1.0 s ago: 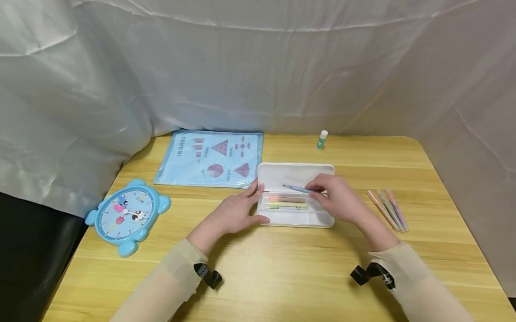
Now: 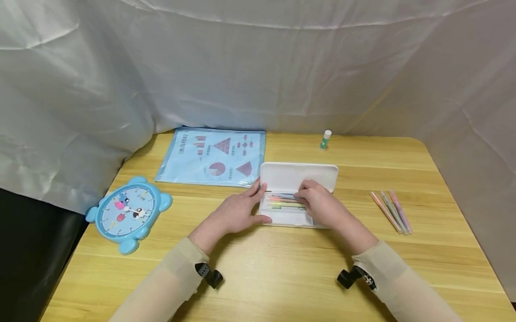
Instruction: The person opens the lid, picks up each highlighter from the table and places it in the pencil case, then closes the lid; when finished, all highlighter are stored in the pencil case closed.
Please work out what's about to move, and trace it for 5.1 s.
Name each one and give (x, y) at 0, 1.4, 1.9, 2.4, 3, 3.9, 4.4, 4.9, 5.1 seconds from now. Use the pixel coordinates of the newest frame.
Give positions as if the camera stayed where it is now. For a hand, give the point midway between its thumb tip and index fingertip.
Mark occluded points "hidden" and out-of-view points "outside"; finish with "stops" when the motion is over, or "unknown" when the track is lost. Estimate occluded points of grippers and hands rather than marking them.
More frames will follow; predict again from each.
orange highlighter: (386, 212) (386, 212) (386, 212) (385, 209) (380, 210) (355, 197) (318, 200) (291, 210) (289, 215)
right hand: (299, 198) (344, 197) (388, 208) (391, 220) (385, 220) (361, 204) (327, 206) (303, 214) (299, 217)

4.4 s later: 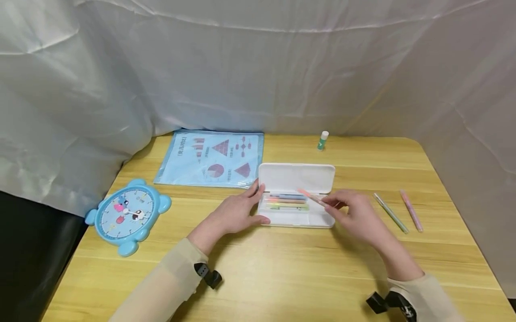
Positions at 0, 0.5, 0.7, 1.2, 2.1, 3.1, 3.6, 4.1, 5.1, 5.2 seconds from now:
orange highlighter: (315, 199) (289, 209) (287, 215) (286, 221) stops
green highlighter: (391, 213) (391, 213) (391, 213) (391, 213) hidden (390, 212) (386, 209) (374, 199) (296, 201) (292, 202)
right hand: (325, 206) (301, 214) (297, 217) (296, 221) (338, 204) (391, 220) (391, 219) (379, 207) (310, 205) (305, 206)

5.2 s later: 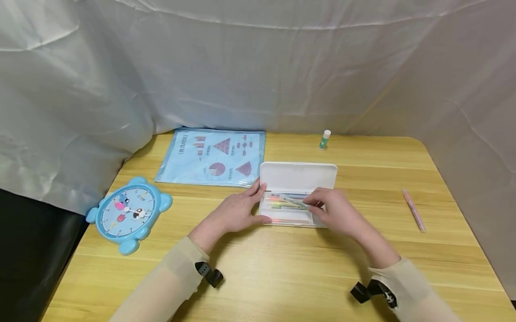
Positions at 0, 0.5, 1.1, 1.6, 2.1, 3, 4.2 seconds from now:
green highlighter: (293, 202) (285, 214) (283, 217) (289, 217) stops
right hand: (307, 206) (292, 217) (291, 219) (298, 211) (326, 198) (415, 201) (412, 211)

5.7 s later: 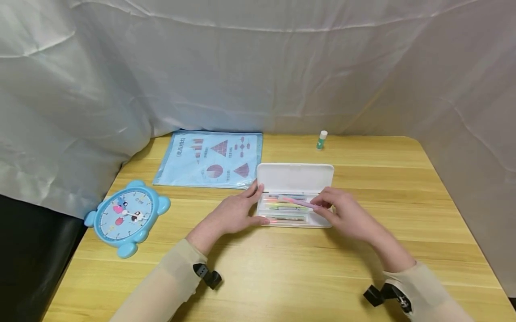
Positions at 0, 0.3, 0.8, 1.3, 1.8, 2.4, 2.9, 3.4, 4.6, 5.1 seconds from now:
pink-purple highlighter: (302, 203) (291, 205) (283, 213) stops
right hand: (314, 209) (303, 210) (296, 214) (294, 215) (295, 216) (297, 212) (315, 190) (335, 164) (329, 174) (330, 179)

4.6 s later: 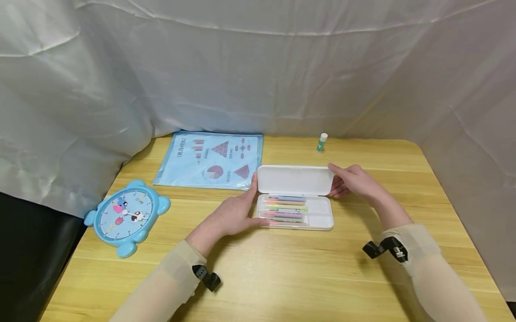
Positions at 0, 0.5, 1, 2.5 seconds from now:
white plastic pencil case: (295, 197) (295, 199) (296, 203) (297, 208)
right hand: (329, 176) (330, 181) (332, 185) (330, 205)

